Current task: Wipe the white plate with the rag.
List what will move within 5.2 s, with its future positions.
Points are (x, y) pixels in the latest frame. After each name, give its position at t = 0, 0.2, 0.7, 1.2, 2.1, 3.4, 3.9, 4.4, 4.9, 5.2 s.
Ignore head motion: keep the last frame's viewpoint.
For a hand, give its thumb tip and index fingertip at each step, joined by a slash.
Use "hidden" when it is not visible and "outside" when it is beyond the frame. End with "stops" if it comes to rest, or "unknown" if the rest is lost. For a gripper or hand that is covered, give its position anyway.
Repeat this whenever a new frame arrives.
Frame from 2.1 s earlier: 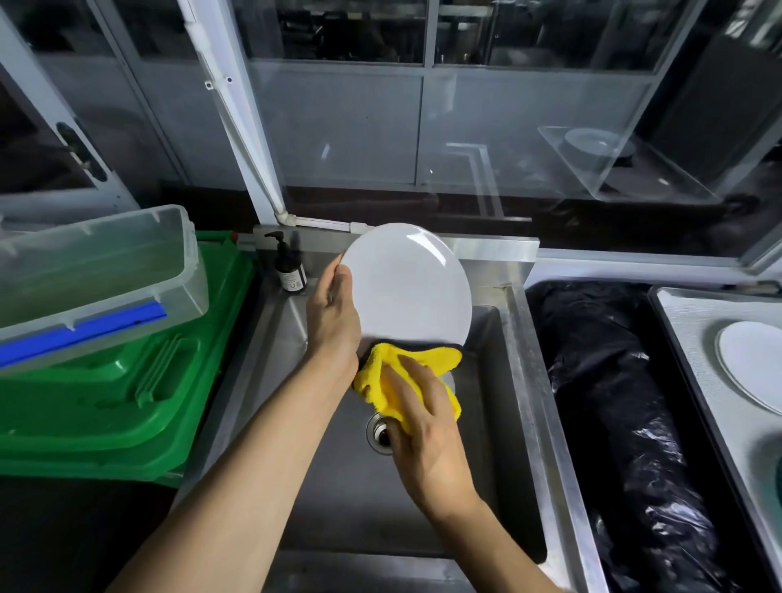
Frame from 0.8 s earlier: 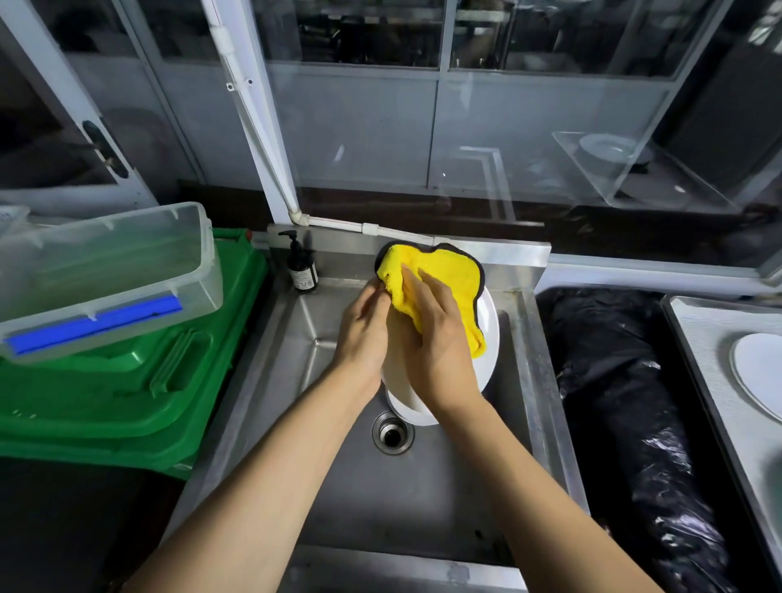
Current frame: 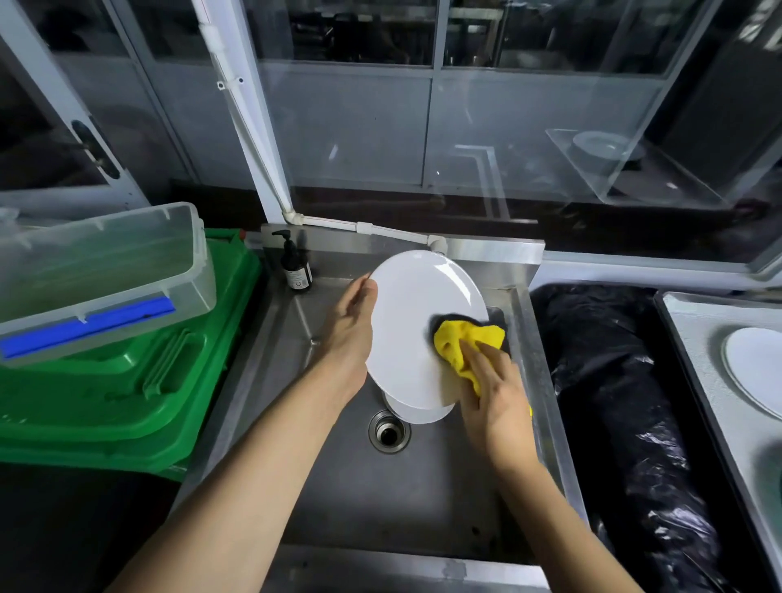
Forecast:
white plate: (426, 330) (437, 338) (427, 325) (429, 319) (428, 329) (426, 348) (421, 317) (416, 316) (422, 332) (420, 333)
yellow rag with dark trim: (468, 348) (480, 324) (435, 353) (460, 334) (479, 406) (440, 290) (418, 351) (463, 340) (441, 315) (446, 311)
left hand: (374, 282)/(379, 277) (390, 284)/(396, 276) (372, 274)/(371, 269) (386, 272)/(394, 276) (363, 287)/(372, 292) (382, 285)/(384, 285) (369, 277)/(374, 278) (360, 268)/(362, 268) (369, 278)/(371, 281) (371, 282)/(382, 281)
right hand: (463, 381)/(464, 342) (474, 353)/(478, 314) (388, 404)/(404, 347) (436, 357)/(440, 346) (481, 338)/(472, 332) (415, 292)/(416, 265) (377, 380)/(373, 350) (473, 368)/(472, 338) (415, 346)/(410, 314) (417, 331)/(418, 300)

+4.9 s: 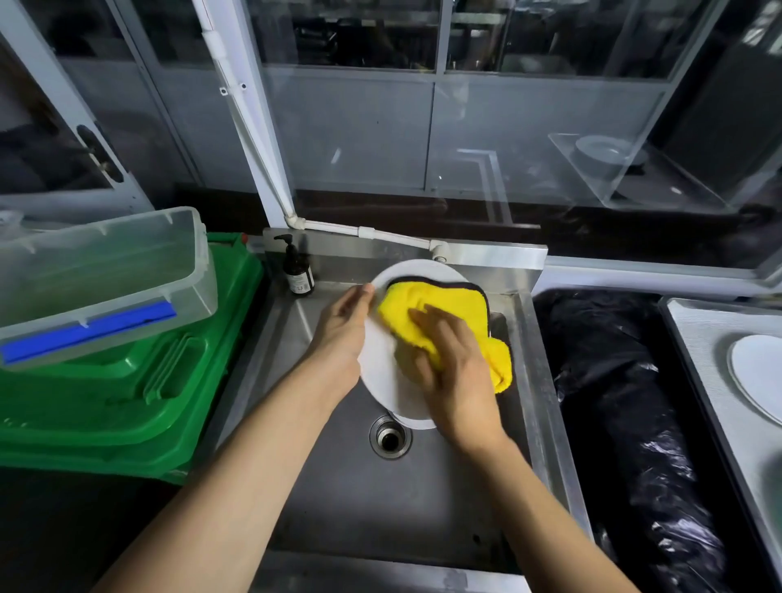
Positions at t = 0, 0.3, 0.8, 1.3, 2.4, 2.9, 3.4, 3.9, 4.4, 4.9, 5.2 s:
white plate: (423, 339) (421, 341) (418, 332) (418, 332) (400, 326) (409, 298) (397, 311) (414, 345) (436, 373) (466, 388) (492, 381)
yellow rag with dark trim: (442, 323) (448, 319) (428, 337) (427, 343) (471, 305) (415, 384) (400, 365) (470, 355) (553, 438) (545, 465) (531, 482)
left hand: (370, 284)/(372, 287) (372, 289)/(382, 288) (364, 281)/(367, 285) (361, 282)/(365, 284) (350, 271)/(354, 274) (342, 264)/(345, 264) (339, 271)/(340, 273) (361, 291)/(361, 294) (398, 321)/(390, 318) (436, 340)/(443, 361) (491, 386)/(487, 387)
right hand: (415, 354)/(411, 321) (418, 339)/(419, 306) (395, 363)/(393, 327) (390, 370)/(384, 336) (475, 296)/(465, 283) (403, 424)/(400, 382) (377, 399)/(364, 369) (473, 358)/(469, 327) (546, 464)/(540, 434) (539, 454)/(542, 428) (538, 360)/(520, 382)

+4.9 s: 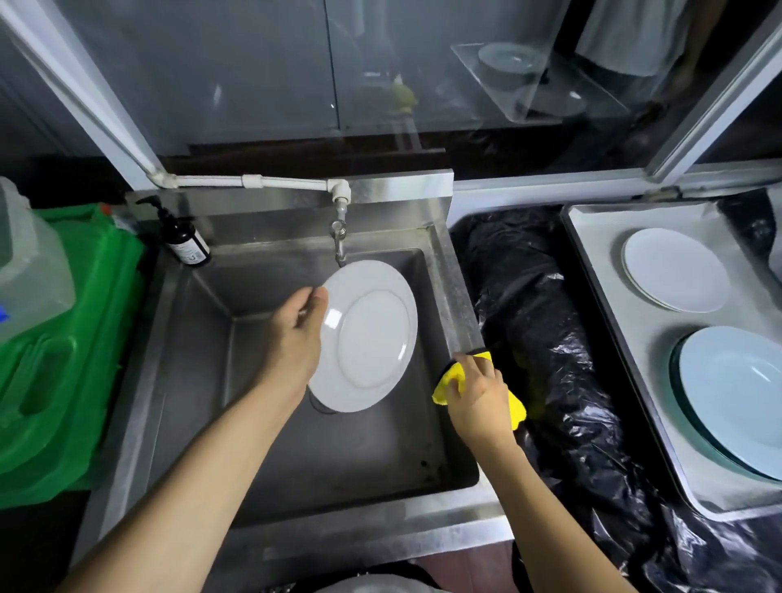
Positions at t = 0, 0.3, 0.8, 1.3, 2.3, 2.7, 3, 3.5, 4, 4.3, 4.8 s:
white plate: (360, 335) (382, 322) (366, 355) (365, 359) (525, 306) (625, 295) (679, 286) (689, 271) (679, 269) stops
yellow rag with dark trim: (474, 386) (475, 403) stops
left hand: (321, 290)/(331, 312) (381, 328)/(379, 330) (371, 375)/(364, 382) (291, 352)/(295, 333) (469, 277)/(480, 267) (566, 263)/(588, 257) (632, 256)/(649, 253) (648, 253)/(655, 243) (648, 252)/(652, 244) (651, 252)/(658, 244) (655, 247)/(662, 238)
right hand: (456, 381)/(457, 355) (434, 291)/(420, 317) (426, 349)/(423, 358) (433, 354)/(430, 348) (620, 308)/(604, 302) (716, 294)/(699, 298) (761, 286)/(740, 288) (762, 272)/(747, 269) (744, 269)/(728, 272) (743, 271)/(728, 276) (728, 253)/(711, 245)

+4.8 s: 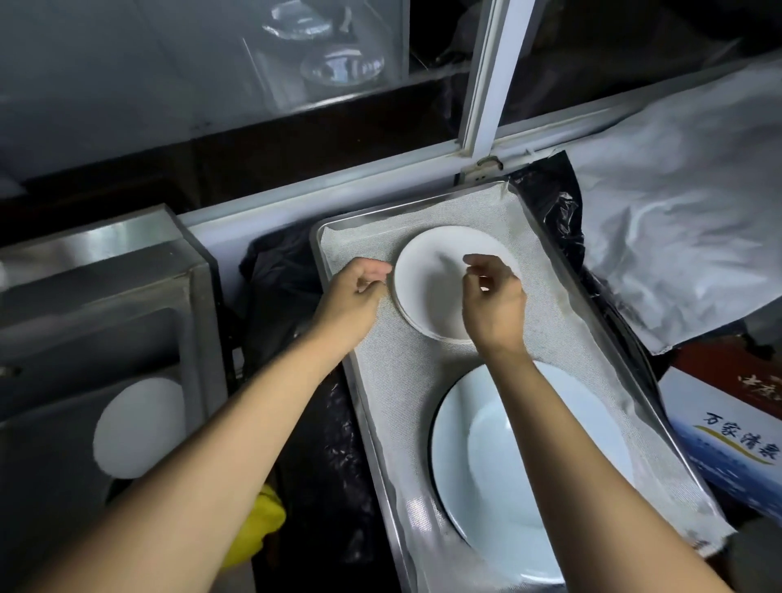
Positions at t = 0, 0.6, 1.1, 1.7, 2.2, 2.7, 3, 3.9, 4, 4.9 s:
white plate: (142, 427) (142, 427) (142, 427) (142, 427) (142, 427) (142, 427) (142, 427) (110, 449) (95, 464) (42, 540)
left hand: (377, 287)/(389, 270) (237, 341)/(247, 318) (27, 440)/(13, 417) outside outside (39, 516)/(44, 494) (82, 480)/(85, 457) (53, 486)/(48, 465) (36, 503)/(32, 481) outside
right hand: (473, 274)/(462, 262) (320, 301)/(308, 287) (120, 393)/(107, 373) outside (31, 512)/(21, 495) (152, 451)/(153, 435) (183, 426)/(185, 413) (159, 428)/(162, 419) (145, 440)/(148, 430) (98, 511)/(102, 513)

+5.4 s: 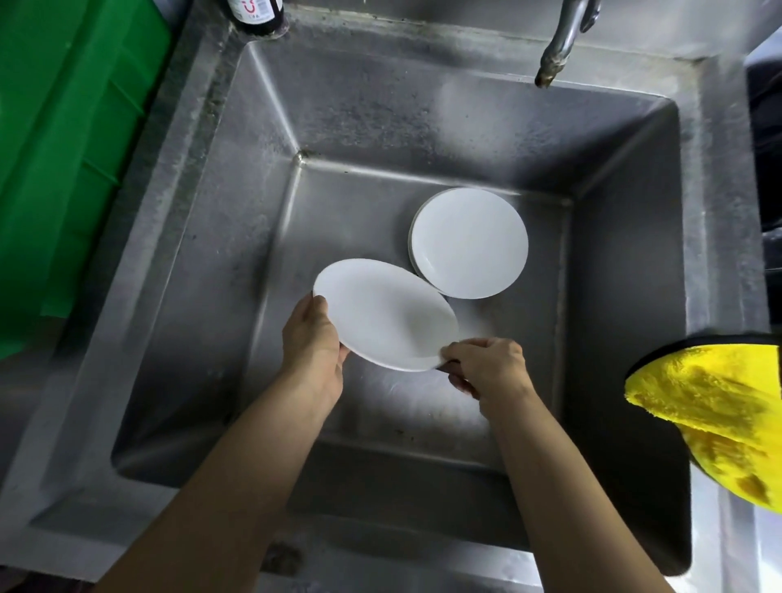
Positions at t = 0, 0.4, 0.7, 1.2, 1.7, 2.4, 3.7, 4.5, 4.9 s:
yellow rag with dark trim: (715, 413) (715, 413) (715, 413) (715, 413) (704, 401) (652, 163) (647, 107) (660, 117) (603, 167)
white plate: (385, 314) (381, 307) (406, 312) (472, 318) (496, 308) (575, 299) (629, 232) (604, 185) (580, 208)
left hand: (320, 301)/(325, 288) (328, 270)/(333, 255) (361, 264)/(382, 250) (423, 242)/(449, 235) (435, 201)/(457, 191) (498, 39)/(510, 40) unknown
right hand: (443, 357)/(451, 352) (441, 368)/(444, 369) (484, 345)/(477, 337) (654, 389)/(734, 347) (685, 436)/(721, 394) (688, 212)/outside (650, 107)/outside (641, 190)/outside (621, 223)/outside

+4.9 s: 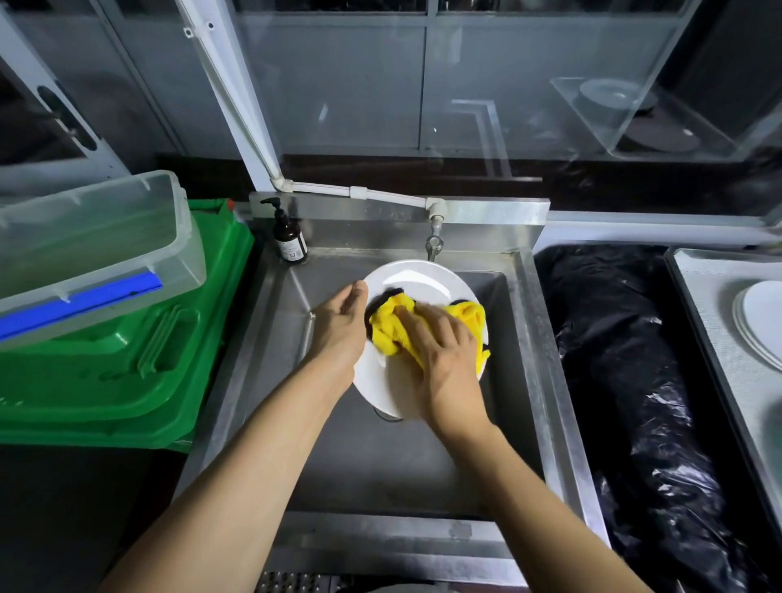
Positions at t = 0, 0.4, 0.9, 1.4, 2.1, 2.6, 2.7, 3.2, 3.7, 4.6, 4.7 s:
yellow rag with dark trim: (424, 326) (473, 297) (427, 378) (414, 370) (433, 363) (445, 366) (456, 368) (474, 375) (481, 385) (410, 281) (410, 279)
white plate: (419, 339) (417, 327) (409, 314) (412, 306) (410, 315) (411, 325) (415, 326) (416, 322) (413, 320) (427, 346) (425, 346)
left hand: (362, 282)/(364, 280) (356, 273)/(366, 282) (346, 271)/(349, 268) (342, 272)/(347, 268) (355, 279)/(355, 271) (374, 291)/(377, 286) (364, 307)/(360, 294) (368, 304)/(363, 306) (362, 282)/(372, 278) (392, 293)/(400, 292) (391, 291)/(401, 287)
right hand: (409, 344)/(407, 304) (462, 317)/(459, 280) (405, 399)/(408, 361) (384, 401)/(386, 354) (408, 371)/(413, 347) (437, 355)/(435, 350) (447, 354)/(443, 350) (477, 349)/(465, 339) (493, 352)/(492, 351) (406, 313)/(401, 274) (413, 304)/(409, 266)

